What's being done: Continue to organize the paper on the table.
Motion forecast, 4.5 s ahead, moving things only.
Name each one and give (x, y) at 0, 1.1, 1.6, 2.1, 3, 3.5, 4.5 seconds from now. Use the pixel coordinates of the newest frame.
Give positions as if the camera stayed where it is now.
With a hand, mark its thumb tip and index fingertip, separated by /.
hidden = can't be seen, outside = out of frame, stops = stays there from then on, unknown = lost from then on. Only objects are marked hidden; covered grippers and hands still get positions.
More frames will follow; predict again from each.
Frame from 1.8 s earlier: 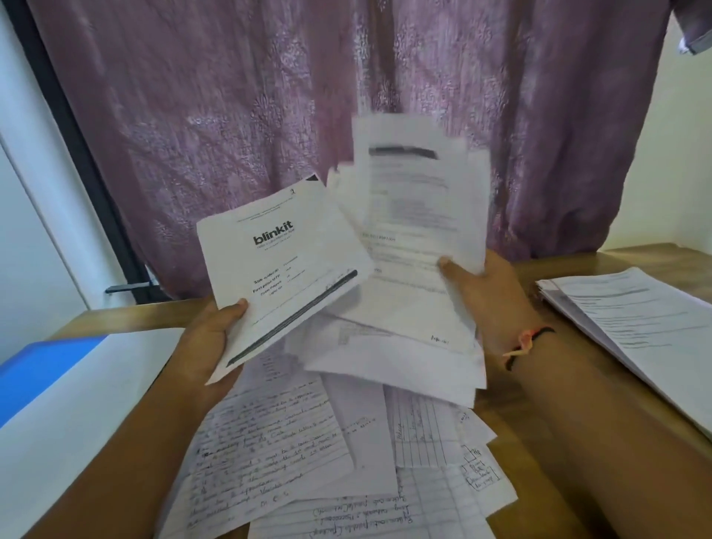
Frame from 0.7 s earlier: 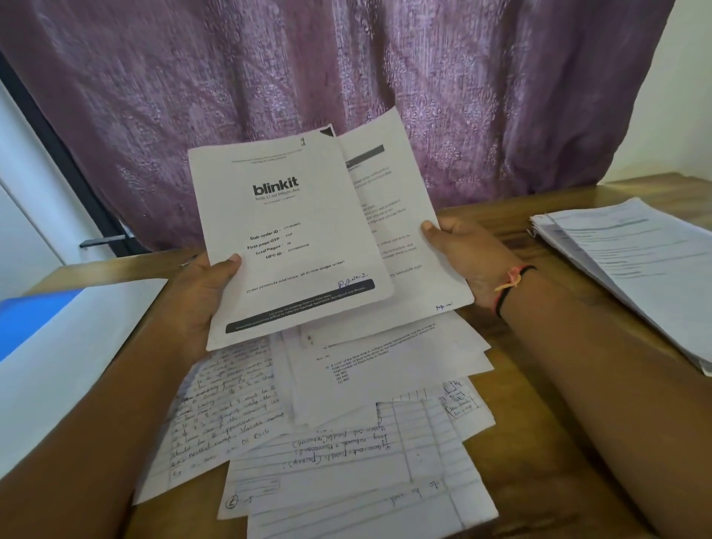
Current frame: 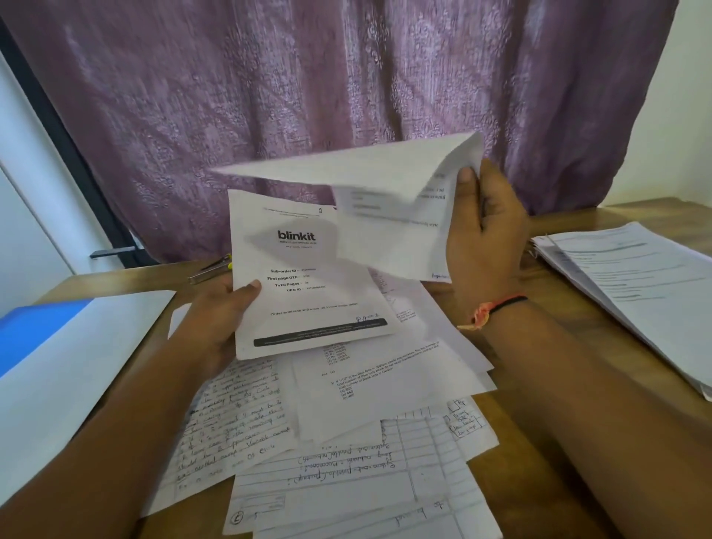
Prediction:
stack of printed papers with blinkit page: (306, 278) (320, 272) (286, 249) (282, 249) (326, 274) (259, 227) (294, 253)
printed sheet with dark header bar: (389, 200) (320, 269) (286, 247) (282, 247) (325, 271) (252, 227) (294, 251)
printed question sheet: (378, 356) (378, 356) (368, 334) (393, 317) (429, 303) hidden hidden
printed question sheet: hidden hidden hidden (311, 361) (311, 361) (361, 334) (393, 248)
left hand: (261, 281)/(271, 273) (264, 270)/(280, 258) (237, 264)/(247, 260) (232, 264)/(247, 261) (275, 274)/(289, 265) (228, 264)/(232, 265) (244, 255)/(252, 254)
right hand: (468, 174)/(454, 163) (420, 224)/(401, 243) (402, 316)/(416, 301) (423, 280)/(438, 288) (395, 238)/(374, 247) (396, 297)/(428, 310) (423, 235)/(407, 241)

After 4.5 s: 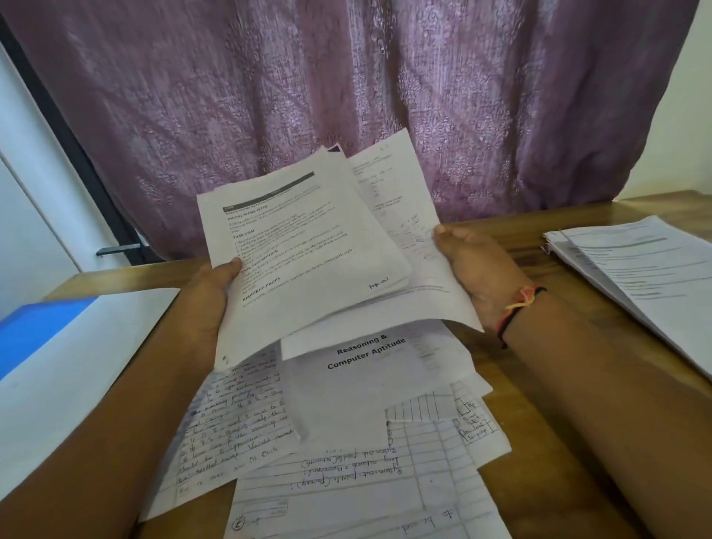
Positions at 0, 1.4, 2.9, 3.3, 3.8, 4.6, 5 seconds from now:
stack of printed papers with blinkit page: (298, 250) (273, 249) (331, 280) (324, 233) (335, 225) (332, 208) (326, 213)
printed sheet with dark header bar: (298, 248) (273, 246) (331, 274) (324, 233) (335, 225) (332, 208) (326, 213)
Reasoning & Computer Aptitude title sheet: (367, 367) (385, 266) hidden hidden hidden hidden hidden
left hand: (247, 252)/(255, 251) (223, 258)/(232, 253) (265, 261)/(273, 255) (264, 235)/(261, 217) (287, 253)/(287, 233) (296, 261)/(296, 239) (292, 258)/(290, 238)
right hand: (431, 231)/(415, 237) (430, 245)/(429, 252) (394, 247)/(380, 256) (401, 245)/(388, 236) (406, 239)/(398, 216) (401, 261)/(393, 237) (400, 256)/(387, 234)

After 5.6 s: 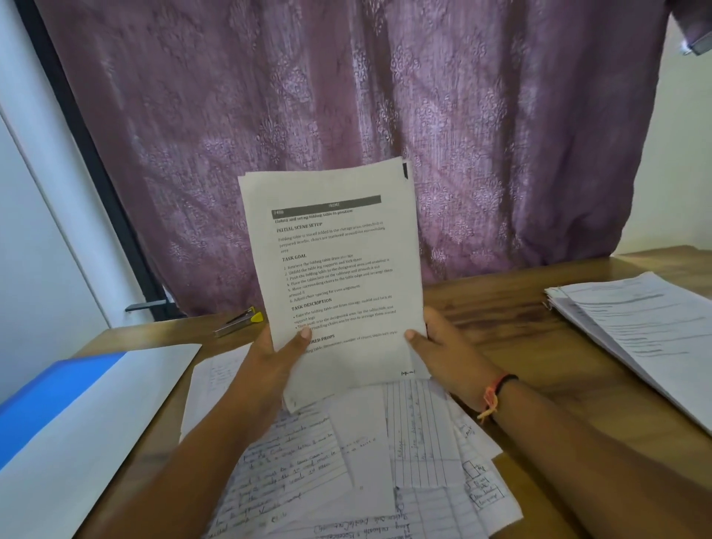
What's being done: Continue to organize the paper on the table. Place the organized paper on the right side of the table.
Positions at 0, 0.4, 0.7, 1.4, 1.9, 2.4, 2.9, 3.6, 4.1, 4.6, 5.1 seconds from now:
stack of printed papers with blinkit page: (337, 280) (350, 286) (416, 286) outside outside outside (615, 346) stops
printed sheet with dark header bar: (337, 280) (348, 287) (395, 283) (680, 353) (667, 371) outside (655, 342) stops
handwritten lined sheet with table: (278, 456) (278, 456) (278, 456) (278, 456) (278, 456) (278, 456) (278, 453) (302, 438) (299, 445) (296, 448) (300, 418)
plain white sheet with blue writing: (362, 450) (362, 450) (362, 450) (362, 450) (362, 450) (362, 450) (359, 423) (388, 399) (380, 414) (390, 423) (388, 388)
handwritten lined sheet of notes: (423, 433) (423, 433) (423, 433) (423, 433) (423, 433) (423, 433) (413, 368) (405, 353) (410, 365) (414, 374) (423, 376)
loose pile of lined notebook sheets: (423, 511) (423, 511) (423, 511) (423, 511) (423, 511) (423, 511) outside (450, 493) (453, 492) (464, 500) (468, 497)
left hand: (310, 326)/(307, 306) (301, 323)/(308, 305) (359, 317)/(370, 302) outside/(695, 375) (711, 421)/outside (584, 360)/(558, 325) (311, 369)/(288, 347) (310, 362)/(290, 363) (305, 364)/(278, 337) (294, 367)/(274, 339) (259, 329)/(269, 339)
right hand: (406, 329)/(396, 310) (422, 314)/(410, 305) (488, 284)/(486, 289) outside outside (642, 344)/(662, 318) (351, 423)/(360, 376) (387, 395)/(378, 364) (387, 417)/(373, 358) (397, 424)/(386, 344) (400, 393)/(403, 322)

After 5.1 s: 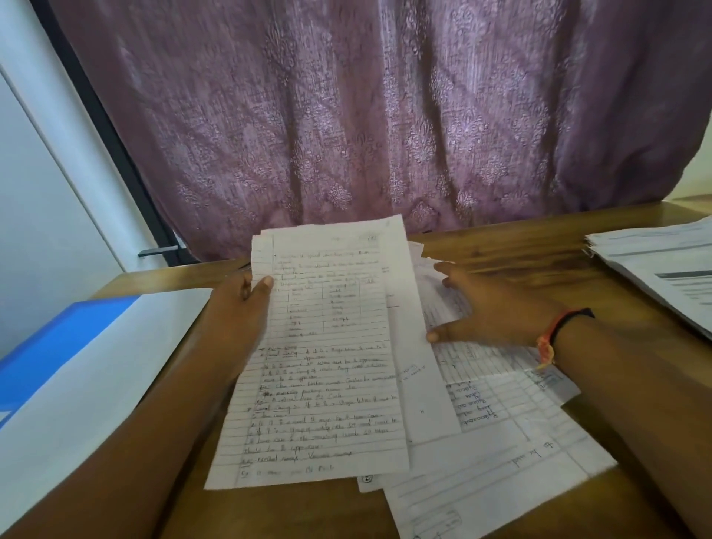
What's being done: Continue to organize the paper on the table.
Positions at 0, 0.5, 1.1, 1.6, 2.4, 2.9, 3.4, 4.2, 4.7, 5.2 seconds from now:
handwritten lined sheet with table: (317, 361) (333, 389) (342, 391) (355, 385) (338, 363) (370, 383) (375, 388) (367, 380) (346, 381) (346, 381)
plain white sheet with blue writing: (412, 333) (431, 387) (444, 373) (445, 361) (437, 346) (462, 338) (465, 331) (459, 331) (463, 335) (463, 335)
handwritten lined sheet of notes: (451, 322) (467, 332) (463, 312) (450, 300) (442, 288) (459, 278) (458, 260) (441, 225) (448, 245) (517, 71)
loose pile of lined notebook sheets: (495, 445) (514, 437) (521, 414) (522, 406) (514, 399) (532, 407) stops
left hand: (272, 271)/(282, 282) (321, 307)/(306, 289) (325, 314)/(304, 313) (327, 308)/(294, 284) (296, 301)/(278, 267) (350, 312)/(329, 280) (348, 320)/(331, 290) (357, 338)/(338, 285) (359, 339)/(341, 292) (356, 324)/(341, 287)
right hand: (424, 340)/(428, 267) (462, 403)/(417, 305) (461, 370)/(432, 296) (455, 362)/(446, 296) (444, 299)/(447, 264) (481, 271)/(463, 267) (454, 286)/(447, 269) (459, 270)/(445, 256) (468, 275)/(451, 268) (487, 220)/(522, 139)

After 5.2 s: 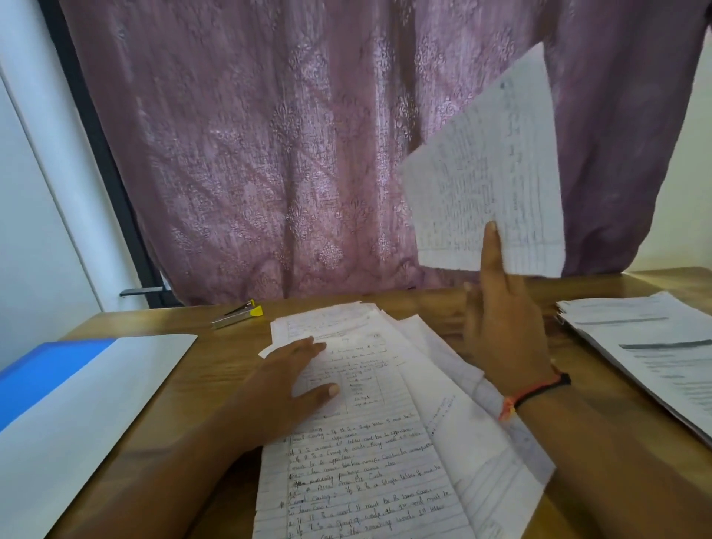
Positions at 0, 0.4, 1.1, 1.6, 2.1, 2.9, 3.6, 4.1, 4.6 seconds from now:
handwritten lined sheet with table: (356, 439) (356, 439) (356, 439) (356, 439) (356, 439) (377, 479) (368, 483) stops
plain white sheet with blue writing: (445, 411) (445, 411) (445, 411) (445, 411) (445, 411) (445, 411) (425, 429) (433, 418) (410, 333)
handwritten lined sheet of notes: (489, 178) (426, 255) (308, 315) (331, 348) (315, 355) (290, 407) (285, 413) (288, 412) (295, 387)
left hand: (341, 383)/(326, 341) (344, 341)/(357, 351) (272, 328)/(260, 311) (282, 332)/(285, 317) (271, 324)/(276, 311) (270, 353)/(273, 346) (270, 354)/(275, 352) (272, 358)/(278, 351) (267, 333)/(268, 336)
right hand: (466, 287)/(496, 222) (373, 332)/(420, 260) (393, 331)/(420, 284) (392, 343)/(391, 340) (394, 335)/(397, 362) (372, 400)/(387, 373) (389, 371)/(401, 360) (407, 371)/(424, 346) (463, 313)/(443, 299)

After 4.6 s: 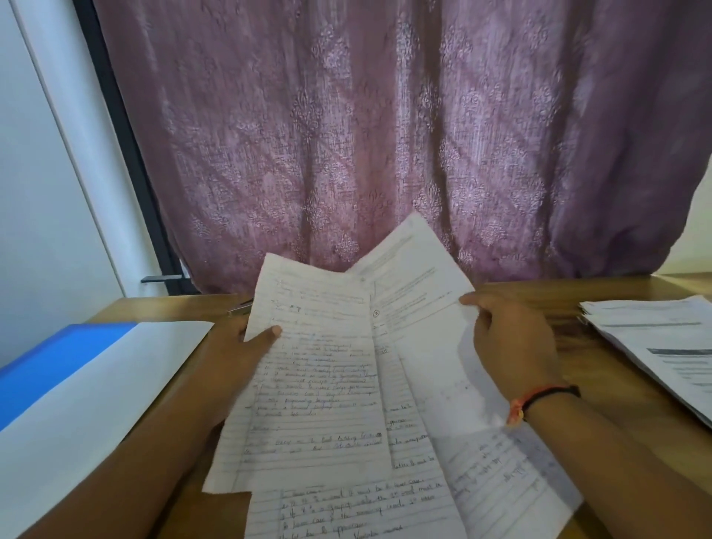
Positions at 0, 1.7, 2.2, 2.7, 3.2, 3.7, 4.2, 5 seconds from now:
handwritten lined sheet with table: (373, 495) (373, 495) (373, 495) (351, 436) (391, 444) (426, 340) (425, 320) (422, 367)
plain white sheet with blue writing: (428, 328) (401, 317) (358, 281) (323, 252) (365, 318) (361, 308) (363, 300) (390, 325)
handwritten lined sheet of notes: (309, 378) (327, 349) (291, 321) (261, 298) (293, 353) (287, 343) (291, 347) (331, 362)
left hand: (282, 323)/(283, 326) (278, 298)/(284, 293) unknown
right hand: (482, 311)/(461, 296) (397, 334)/(407, 291) (414, 326)/(412, 330) (374, 412)/(391, 370) (408, 398)/(435, 383) (450, 312)/(452, 321) (452, 308)/(446, 314) (408, 321)/(381, 328)

